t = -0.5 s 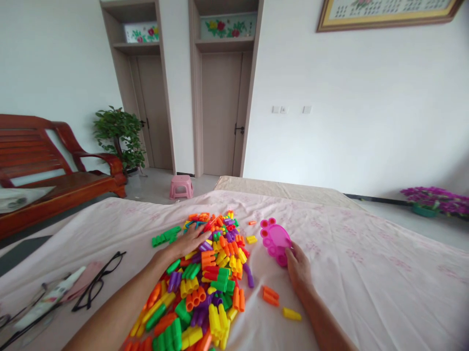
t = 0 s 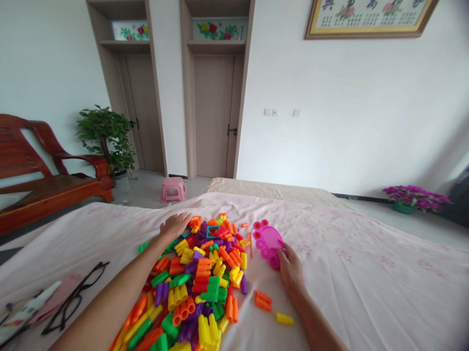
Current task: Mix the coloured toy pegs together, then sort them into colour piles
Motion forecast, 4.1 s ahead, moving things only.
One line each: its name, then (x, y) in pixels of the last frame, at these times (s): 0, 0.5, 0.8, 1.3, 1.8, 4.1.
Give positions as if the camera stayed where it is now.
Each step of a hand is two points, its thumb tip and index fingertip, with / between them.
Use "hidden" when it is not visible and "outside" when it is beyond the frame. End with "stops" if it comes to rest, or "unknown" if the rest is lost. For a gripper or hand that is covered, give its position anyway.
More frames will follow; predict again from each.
pile of coloured toy pegs: (196, 278) (198, 278) (198, 279) (197, 279) (197, 281) (219, 263)

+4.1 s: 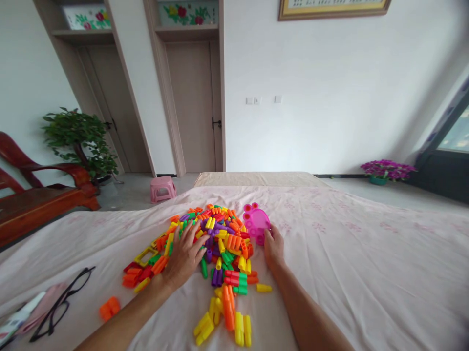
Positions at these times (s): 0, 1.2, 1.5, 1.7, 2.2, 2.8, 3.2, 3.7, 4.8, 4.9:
pink paw-shaped plastic plate: (257, 221) (264, 219) (247, 219) (247, 220) (243, 217) (255, 220) stops
pile of coloured toy pegs: (202, 250) (200, 248) (199, 248) (204, 244) (205, 246) (202, 241) (206, 245) (205, 241) (198, 238) (198, 238)
left hand: (202, 249)/(211, 236) (148, 265)/(149, 245) unknown
right hand: (265, 230)/(262, 224) (270, 228)/(271, 217) (255, 231)/(252, 219) (255, 231)/(251, 219) (254, 230)/(252, 219) (263, 227)/(263, 220) (261, 227)/(262, 219) (263, 227)/(264, 219) (252, 233)/(256, 220) (251, 234)/(256, 220)

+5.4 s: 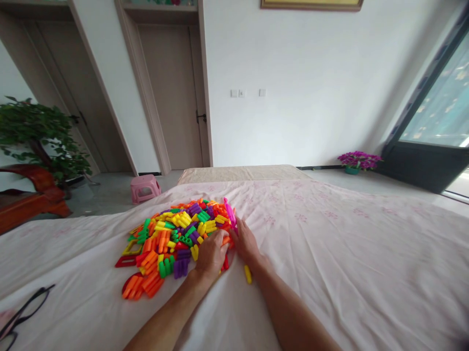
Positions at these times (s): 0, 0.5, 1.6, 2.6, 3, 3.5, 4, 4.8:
pink paw-shaped plastic plate: (230, 214) (221, 216) (240, 218) (239, 221) (240, 222) (246, 216) (245, 217) (243, 223)
left hand: (226, 242)/(230, 237) (222, 227)/(218, 231) (214, 233)/(213, 231) (188, 227)/(187, 214) (236, 267)/(239, 263) (175, 239)/(179, 235) (165, 243)/(160, 241) (192, 249)/(194, 244)
right hand: (234, 229)/(232, 217) (226, 232)/(229, 221) (242, 221)/(250, 210) (242, 220)/(243, 210) (246, 228)/(254, 216) (252, 221)/(252, 220) (251, 221)/(255, 215) (207, 243)/(207, 237)

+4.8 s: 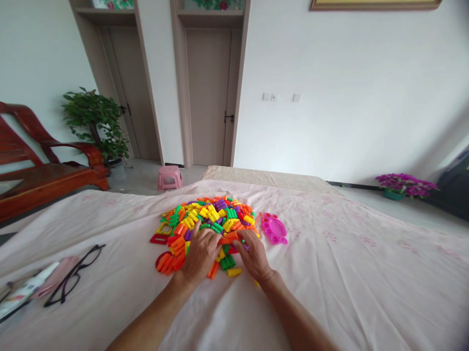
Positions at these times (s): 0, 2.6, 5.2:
pink paw-shaped plastic plate: (274, 229) (258, 217) (229, 199)
left hand: (219, 243)/(222, 239) (190, 211)/(191, 205) (198, 214)/(202, 204)
right hand: (236, 241)/(235, 235) (263, 223)/(260, 223) (239, 199)/(234, 198)

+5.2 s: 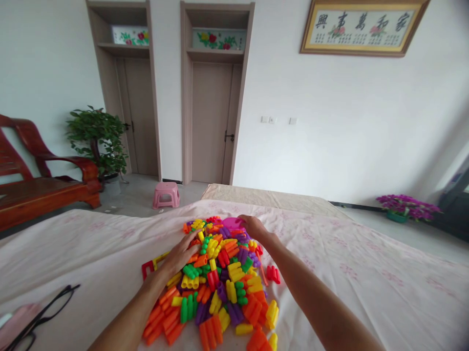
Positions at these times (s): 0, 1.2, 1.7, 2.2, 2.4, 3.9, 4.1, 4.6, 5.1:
pink paw-shaped plastic plate: (232, 225) hidden (248, 231) (255, 239) (249, 246) (226, 216) (224, 218) (237, 229) (305, 280)
pile of coloured toy pegs: (213, 278) (217, 288) (214, 287) (211, 286) (212, 287) (214, 288) (214, 290) (209, 304) (209, 308)
left hand: (198, 243)/(201, 231) (219, 280)/(216, 251) unknown

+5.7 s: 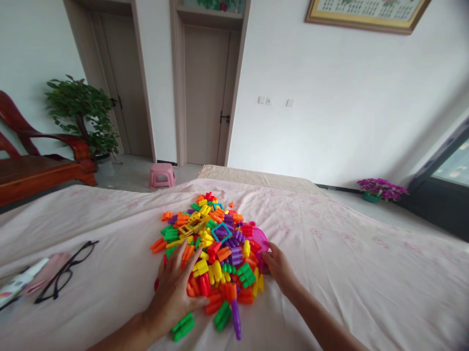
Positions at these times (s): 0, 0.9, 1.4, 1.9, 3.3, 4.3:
pink paw-shaped plastic plate: (259, 244) (233, 200) (264, 219) (243, 213) (257, 222) (256, 222)
pile of coloured toy pegs: (213, 253) (211, 255) (209, 247) (206, 240) (206, 239) (203, 237)
left hand: (205, 298)/(200, 249) (216, 212)/(209, 194) (248, 344)/(257, 329) (229, 262)/(228, 257) (200, 220)/(208, 218) (189, 221)/(191, 215)
right hand: (260, 251)/(260, 246) (241, 210)/(242, 201) (268, 225)/(269, 218) (247, 222)/(247, 212) (262, 229)/(264, 222) (260, 228)/(263, 222)

